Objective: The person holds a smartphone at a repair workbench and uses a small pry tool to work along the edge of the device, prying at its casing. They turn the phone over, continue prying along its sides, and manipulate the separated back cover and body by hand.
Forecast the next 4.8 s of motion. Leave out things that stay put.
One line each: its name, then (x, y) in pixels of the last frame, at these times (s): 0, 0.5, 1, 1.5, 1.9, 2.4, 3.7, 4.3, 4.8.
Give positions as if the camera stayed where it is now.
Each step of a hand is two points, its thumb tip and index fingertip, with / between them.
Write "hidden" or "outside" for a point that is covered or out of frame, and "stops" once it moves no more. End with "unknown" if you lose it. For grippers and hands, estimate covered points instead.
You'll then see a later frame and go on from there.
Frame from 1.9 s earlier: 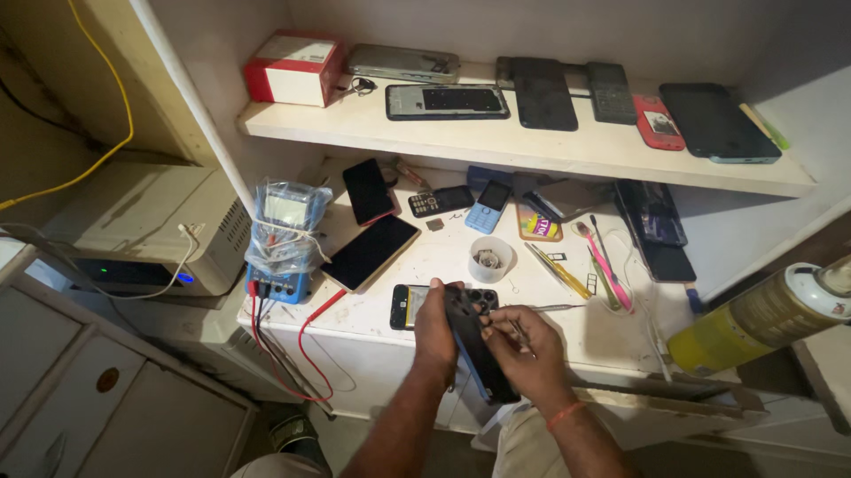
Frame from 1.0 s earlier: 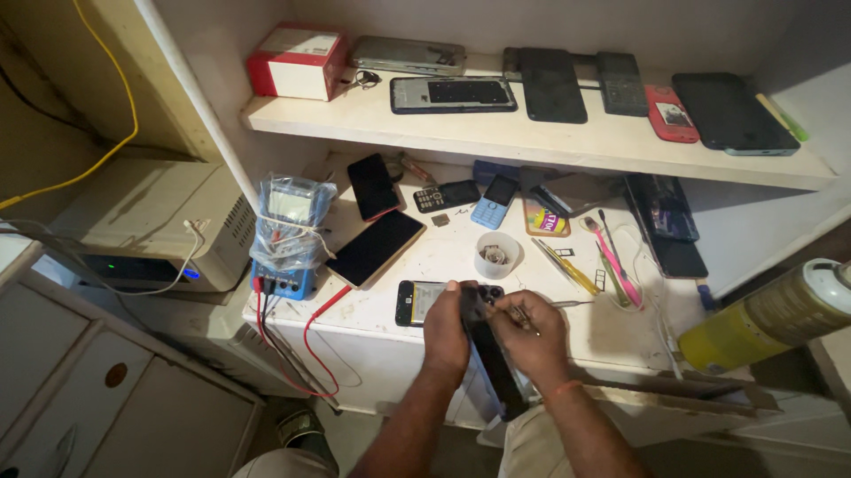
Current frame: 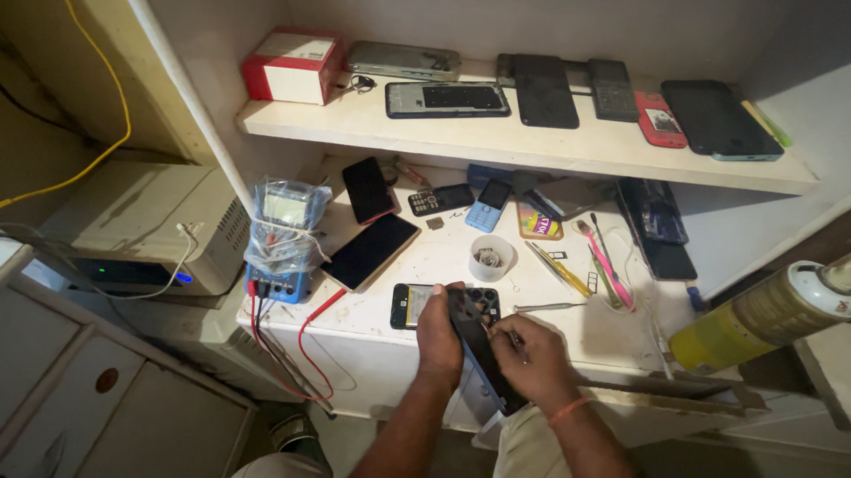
thin metal pry tool: (519, 348) (519, 343) (545, 329) (534, 327) stops
left hand: (435, 289)/(465, 287) (437, 279)/(482, 302) (428, 281)/(479, 299) (422, 280)/(472, 292) stops
right hand: (496, 335)/(494, 334) (498, 325)/(496, 326) (530, 316)/(517, 300) (516, 329)/(509, 317) (507, 330)/(506, 316) (508, 330)/(507, 317) (515, 326)/(511, 315) (509, 326)/(508, 316) (508, 325)/(507, 316)

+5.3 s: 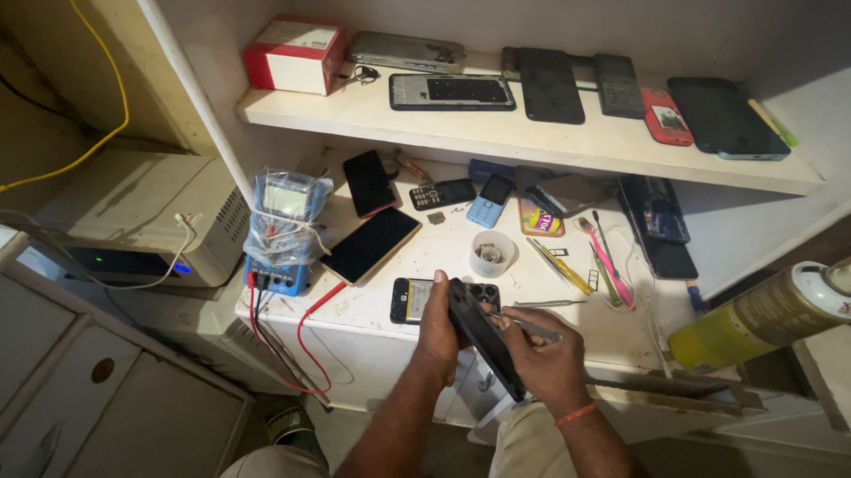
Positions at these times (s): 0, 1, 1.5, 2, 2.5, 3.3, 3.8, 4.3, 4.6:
thin metal pry tool: (529, 327) (514, 322) (515, 318) (506, 338) (512, 338) (509, 339) (511, 341) (513, 339) (507, 345)
right hand: (505, 321)/(505, 311) (495, 325)/(498, 327) (492, 326)/(492, 326) (497, 337)/(487, 318) (502, 337)/(491, 319) (500, 341)/(487, 324) (502, 342)/(490, 324) (505, 338)/(494, 317) (500, 347)/(487, 318)

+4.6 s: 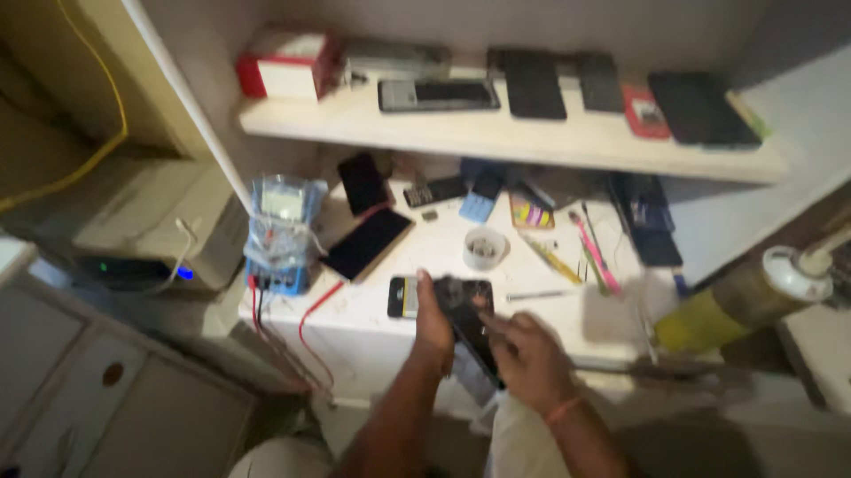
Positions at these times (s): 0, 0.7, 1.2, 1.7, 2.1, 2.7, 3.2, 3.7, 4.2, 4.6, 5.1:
thin metal pry tool: (503, 337) (496, 343) (503, 331) (507, 332) (511, 313) (509, 322) (511, 338) (518, 329) (504, 327) (511, 323) (494, 323)
right hand: (496, 339)/(483, 312) (499, 347)/(484, 321) (501, 342)/(489, 310) (499, 335)/(493, 314) (490, 319)/(495, 319) (493, 323)/(485, 298) (499, 338)/(489, 321) (496, 329)/(501, 325) stops

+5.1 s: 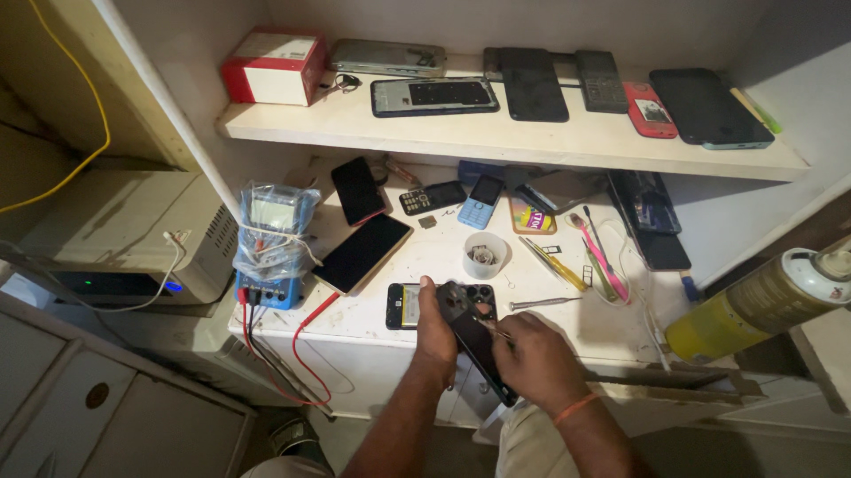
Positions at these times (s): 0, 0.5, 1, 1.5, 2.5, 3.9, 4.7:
thin metal pry tool: (496, 331) (505, 329) (511, 330) (516, 304) (511, 317) (498, 315) (500, 315)
right hand: (500, 337)/(502, 335) (502, 335)/(509, 337) (494, 334)/(502, 335) (514, 321)/(514, 316) (495, 318)/(495, 318) stops

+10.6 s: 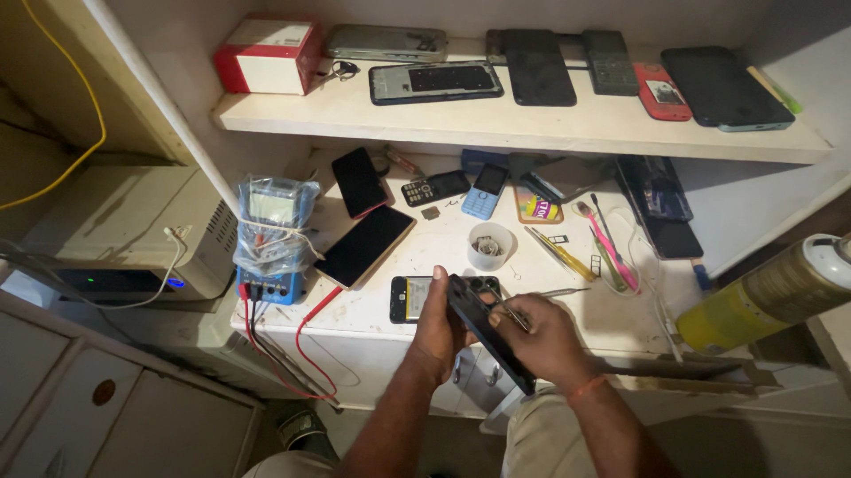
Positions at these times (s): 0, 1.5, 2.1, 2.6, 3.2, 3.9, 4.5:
thin metal pry tool: (512, 312) (510, 314) (519, 311) (515, 322) (514, 322) (524, 300) (526, 294)
right hand: (497, 318)/(500, 310) (501, 322)/(498, 312) (503, 323)/(507, 328) (502, 324)/(502, 326) (508, 329)/(506, 328) (514, 309)/(517, 314) (515, 311)/(512, 309)

